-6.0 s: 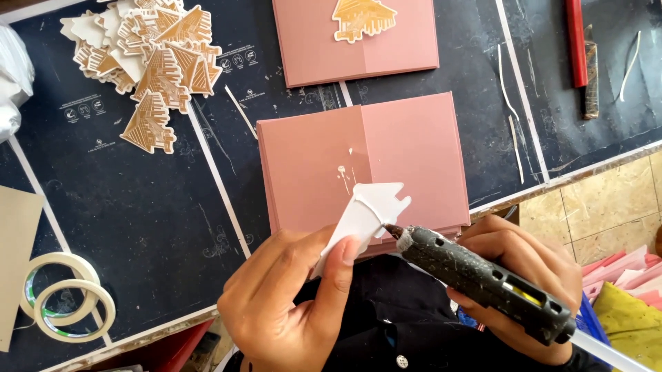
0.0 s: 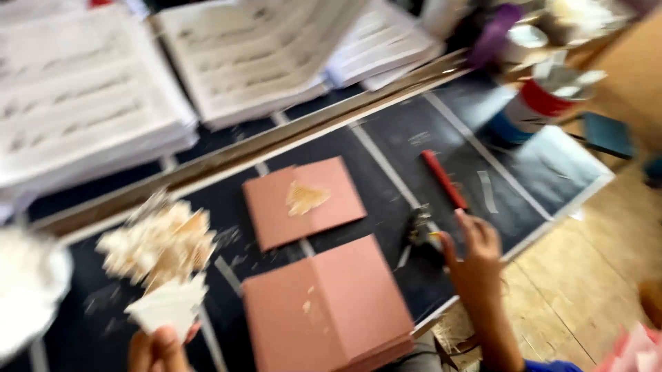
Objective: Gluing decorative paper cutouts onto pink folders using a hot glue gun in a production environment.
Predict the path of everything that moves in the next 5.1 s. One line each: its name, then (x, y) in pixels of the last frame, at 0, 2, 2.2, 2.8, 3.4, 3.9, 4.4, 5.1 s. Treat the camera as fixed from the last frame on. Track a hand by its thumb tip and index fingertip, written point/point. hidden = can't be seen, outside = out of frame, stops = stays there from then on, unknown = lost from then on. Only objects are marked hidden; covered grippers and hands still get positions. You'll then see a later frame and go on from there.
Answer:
gold and white house cutout: (169, 307) hidden (373, 243) (331, 299) (326, 303) stops
left hand: (170, 337)/(180, 329) (187, 346)/(179, 338) (306, 323)/(298, 304) (294, 313)/(295, 316) (306, 321)/(301, 331) stops

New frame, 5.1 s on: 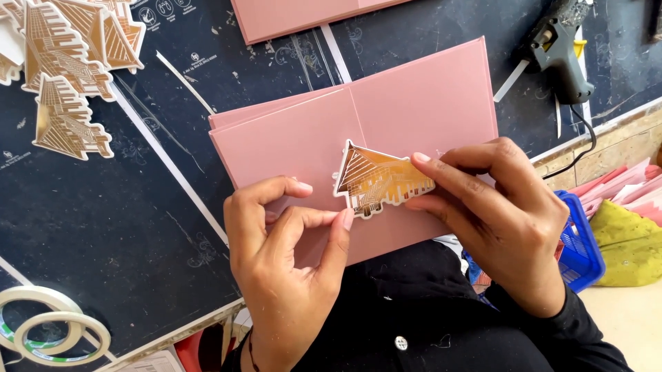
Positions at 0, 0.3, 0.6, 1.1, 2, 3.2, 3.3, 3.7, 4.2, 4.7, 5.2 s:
gold and white house cutout: (379, 180) (377, 179) (376, 178) (374, 178) (421, 185) outside outside outside (609, 129) (443, 154) (392, 147)
pink folder with white marks: (357, 156) (357, 156) (357, 156) (357, 156) (357, 156) outside outside outside stops
left hand: (346, 204)/(337, 221) (344, 205)/(336, 221) (344, 203)/(336, 222) (345, 203)/(336, 223) (346, 242)/(320, 211) outside outside outside (75, 130)/(9, 114) (209, 169)/(201, 144) (318, 183)/(302, 121)
right hand: (411, 192)/(421, 156) (408, 190)/(419, 154) (406, 187)/(414, 153) (407, 186)/(413, 152) (472, 190)/(474, 171) outside outside outside (619, 145)/(643, 122) (486, 167)/(502, 134) (438, 157)/(442, 126)

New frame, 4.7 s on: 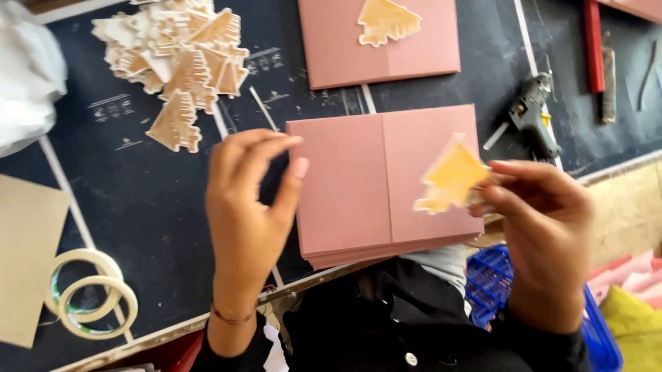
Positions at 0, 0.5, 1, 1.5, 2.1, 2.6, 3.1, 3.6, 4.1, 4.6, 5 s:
gold and white house cutout: (453, 179) (415, 167) (427, 166) (445, 167) (396, 184) (391, 181) (393, 189) (390, 192) stops
left hand: (294, 153)/(292, 137) (360, 183)/(356, 136) unknown
right hand: (486, 189)/(497, 166) (450, 177)/(453, 156) (459, 177)/(463, 156) (473, 180)/(477, 159) (429, 194)/(429, 174) (418, 193)/(421, 165) (417, 200)/(423, 174) (415, 202)/(418, 176) stops

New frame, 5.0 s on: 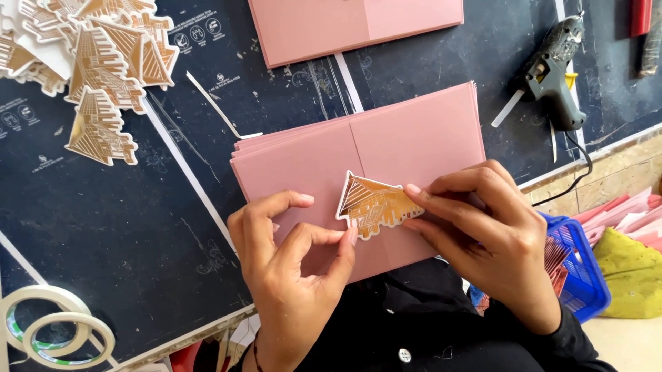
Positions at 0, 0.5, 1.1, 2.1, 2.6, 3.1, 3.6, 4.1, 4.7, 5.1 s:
left hand: (348, 221)/(340, 245) (350, 220)/(340, 244) (350, 220)/(342, 245) (348, 221)/(340, 244) (347, 219)/(337, 246) (346, 220)/(335, 245) (345, 223)/(335, 245) (351, 227)/(319, 223) (451, 174)/(416, 65) (471, 199)/(404, 37)
right hand: (405, 218)/(410, 186) (404, 216)/(410, 188) (405, 217)/(410, 188) (405, 217)/(410, 187) (405, 218)/(408, 188) (410, 216)/(405, 186) (412, 214)/(388, 201) (415, 216)/(389, 202) (484, 220)/(453, 206) (543, 185)/(539, 160)

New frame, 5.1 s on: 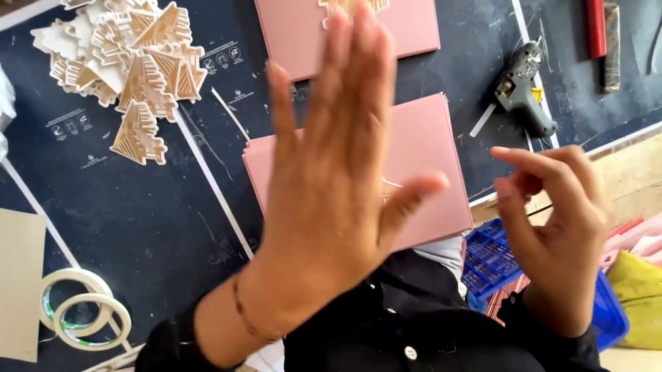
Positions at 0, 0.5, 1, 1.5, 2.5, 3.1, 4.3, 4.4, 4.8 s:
black hot glue gun: (521, 90) (521, 90) (521, 90) (521, 90) (521, 90) (521, 90) (496, 281) (490, 282) (478, 275)
gold and white house cutout: (390, 191) (390, 191) (390, 191) (390, 191) outside (339, 2) stops
pink folder: (372, 176) (372, 176) (372, 176) (372, 176) (418, 21) (337, 19) stops
gold and white house cutout: (138, 135) (138, 135) (138, 135) (138, 135) (143, 128) (157, 169) (367, 214) stops
left hand: (437, 179)/(377, 53) (356, 210)/(321, 136) (305, 206)/(290, 156) (305, 207)/(289, 157) (171, 130)/(112, 123) (128, 175)/(132, 191) (358, 244)/(340, 244) (358, 246)/(340, 248) (357, 251)/(340, 255)
right hand: (505, 175)/(499, 153) (436, 194)/(469, 163) (339, 262)/(323, 209) (340, 251)/(327, 218) (540, 4)/outside (524, 129)/(557, 87) (474, 293)/(459, 254) (468, 292)/(456, 252) (460, 281)/(457, 244)

